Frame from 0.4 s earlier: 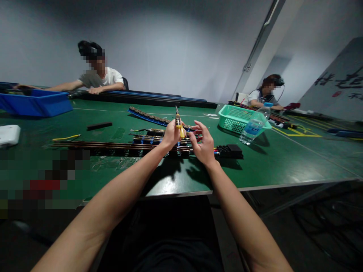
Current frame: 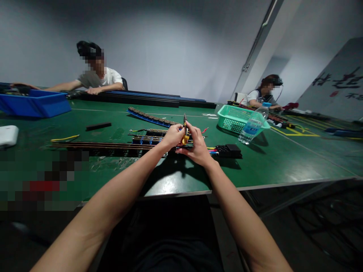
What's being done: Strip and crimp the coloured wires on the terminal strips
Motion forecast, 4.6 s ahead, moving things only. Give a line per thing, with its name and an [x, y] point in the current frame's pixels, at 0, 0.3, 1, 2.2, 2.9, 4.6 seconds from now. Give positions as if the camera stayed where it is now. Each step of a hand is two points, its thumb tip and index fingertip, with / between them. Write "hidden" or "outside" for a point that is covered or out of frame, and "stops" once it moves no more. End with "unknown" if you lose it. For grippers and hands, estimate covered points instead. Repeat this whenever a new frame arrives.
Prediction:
yellow-handled pliers: [185, 132] [192, 135] [189, 133] [211, 133] [189, 147] hidden
left hand: [189, 128]/[189, 132] [194, 130]/[192, 134] [196, 128]/[193, 134] [183, 139]/[175, 134] [183, 140]/[178, 131] [183, 141]/[184, 139]
right hand: [177, 148]/[185, 122] [188, 139]/[189, 124] [186, 139]/[193, 120] [210, 132]/[212, 123] [186, 147]/[181, 140] unknown

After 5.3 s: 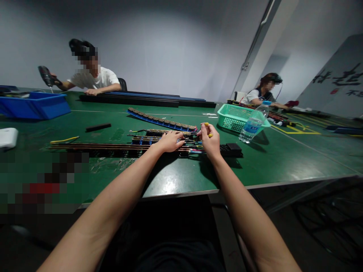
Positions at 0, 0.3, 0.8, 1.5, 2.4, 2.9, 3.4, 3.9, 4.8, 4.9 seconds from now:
yellow-handled pliers: [204, 131] [210, 128] [210, 126] hidden [216, 160] [204, 167] [195, 166] [208, 160] [211, 139] [209, 137]
right hand: [201, 124]/[200, 126] [219, 118]/[213, 120] [208, 122]/[213, 116] unknown

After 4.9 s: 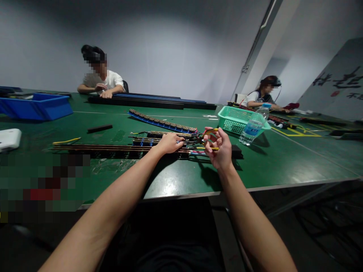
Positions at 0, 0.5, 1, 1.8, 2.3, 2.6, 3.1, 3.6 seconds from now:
yellow-handled pliers: [209, 139] [188, 154] [208, 139] [211, 135] [209, 135] [191, 144] [199, 138] [210, 126]
right hand: [218, 128]/[206, 129] [181, 161]/[180, 157] [210, 135]/[209, 126] [221, 120]/[207, 126] [216, 121]/[205, 128] [181, 147]/[180, 148] [200, 130]/[195, 129] [216, 116]/[211, 118]

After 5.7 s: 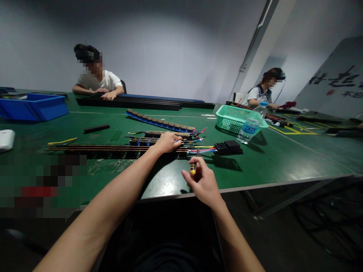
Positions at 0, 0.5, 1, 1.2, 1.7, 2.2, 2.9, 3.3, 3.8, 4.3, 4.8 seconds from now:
yellow-handled pliers: [195, 165] [205, 165] [204, 148] [208, 139] [201, 138] [193, 142] [204, 125] [185, 141] [201, 126] [206, 122] [192, 132]
right hand: [185, 171]/[188, 165] [209, 157]/[208, 162] [206, 149]/[203, 140] [214, 134]/[209, 130] [197, 135]/[196, 131] [187, 139]/[188, 139] [210, 114]/[204, 116] [179, 140]/[178, 141] [201, 122]/[197, 118] [208, 116]/[207, 113] [184, 130]/[186, 132]

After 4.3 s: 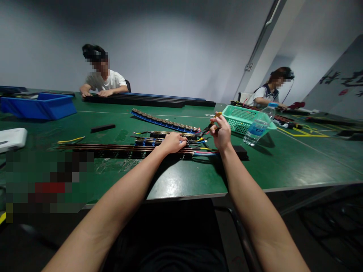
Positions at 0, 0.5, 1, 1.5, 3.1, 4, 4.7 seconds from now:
yellow-handled pliers: [214, 123] [199, 133] [214, 128] [227, 166] [213, 166] [211, 142] [214, 136]
right hand: [216, 117]/[215, 114] [192, 131]/[193, 132] [220, 116]/[217, 121] [238, 171]/[232, 152] [220, 154]/[214, 161] [218, 147]/[211, 126] [213, 130]/[210, 125]

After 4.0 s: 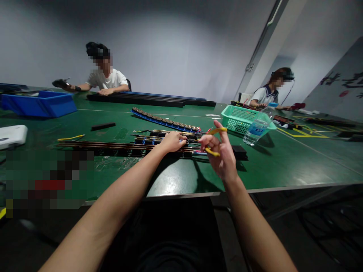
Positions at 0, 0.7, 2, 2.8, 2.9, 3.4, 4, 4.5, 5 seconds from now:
yellow-handled pliers: [210, 141] [213, 134] [205, 140] [224, 125] [225, 125] [210, 128] [215, 129] [221, 171] [210, 173]
right hand: [217, 145]/[210, 125] [211, 129]/[209, 123] [198, 137]/[197, 133] [232, 119]/[228, 116] [232, 117]/[228, 115] [206, 120]/[204, 123] [215, 122]/[216, 120] [221, 178]/[226, 162] [200, 176]/[203, 163]

